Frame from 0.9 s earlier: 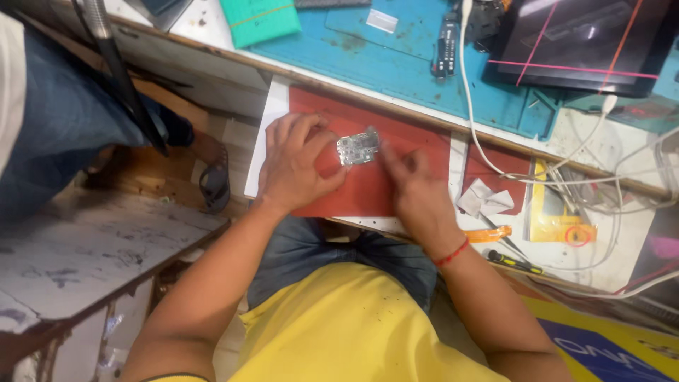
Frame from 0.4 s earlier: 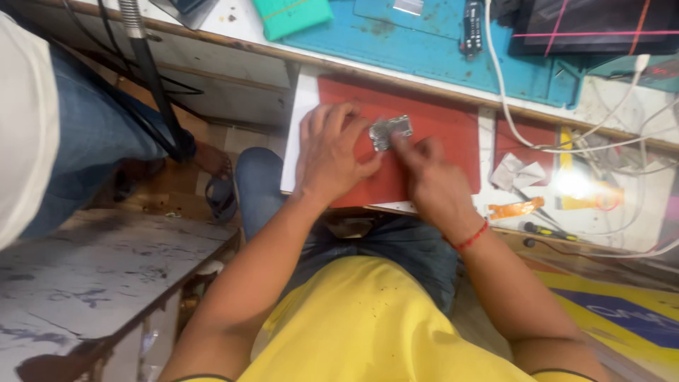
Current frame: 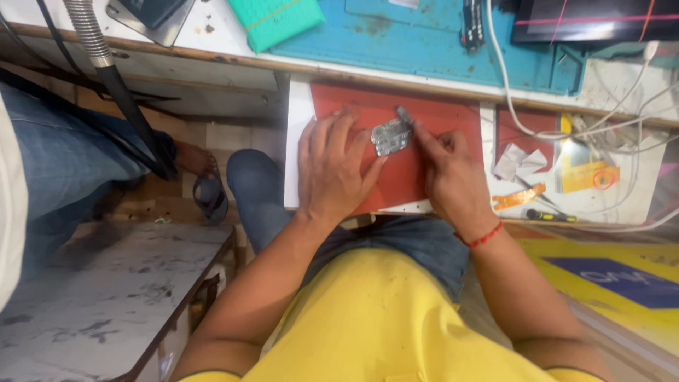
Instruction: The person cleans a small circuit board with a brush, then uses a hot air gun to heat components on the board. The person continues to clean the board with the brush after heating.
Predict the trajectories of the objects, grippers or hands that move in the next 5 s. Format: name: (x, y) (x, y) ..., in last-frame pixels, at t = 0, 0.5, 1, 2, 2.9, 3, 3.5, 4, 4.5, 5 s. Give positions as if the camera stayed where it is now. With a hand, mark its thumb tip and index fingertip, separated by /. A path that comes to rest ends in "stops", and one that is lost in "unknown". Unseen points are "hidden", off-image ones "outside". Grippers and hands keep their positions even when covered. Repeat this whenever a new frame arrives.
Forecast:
small silver circuit board: (390, 137) (392, 131) (388, 136) (389, 132) (391, 146) (391, 155) (389, 153) (388, 164) (387, 155) (389, 154)
small purple-handled brush: (405, 116) (406, 121) (389, 131) (380, 147) (388, 149) (391, 152) (418, 132) (395, 144) (386, 162) (381, 164)
left hand: (381, 160)/(365, 131) (383, 162)/(368, 128) (382, 163)/(365, 127) (378, 161)/(364, 133) (382, 176)/(366, 147) (380, 179)/(366, 150) (381, 172)/(363, 146) (379, 183)/(369, 152) (378, 180)/(359, 153) (377, 179)/(362, 153)
right hand: (428, 169)/(407, 136) (430, 171)/(405, 137) (429, 167)/(401, 135) (430, 163)/(395, 133) (426, 182)/(403, 150) (428, 186)/(405, 154) (439, 176)/(421, 145) (428, 187)/(407, 156) (428, 191)/(401, 158) (426, 187)/(398, 153)

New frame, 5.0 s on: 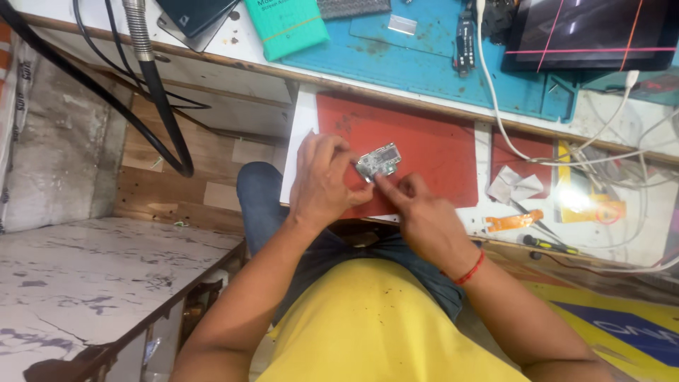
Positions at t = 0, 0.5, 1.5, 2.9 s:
small purple-handled brush: (370, 172) (378, 170) (384, 140) (409, 135)
right hand: (412, 197)/(387, 162) (410, 201)/(386, 168) (411, 193)/(390, 156) (429, 171)/(416, 144)

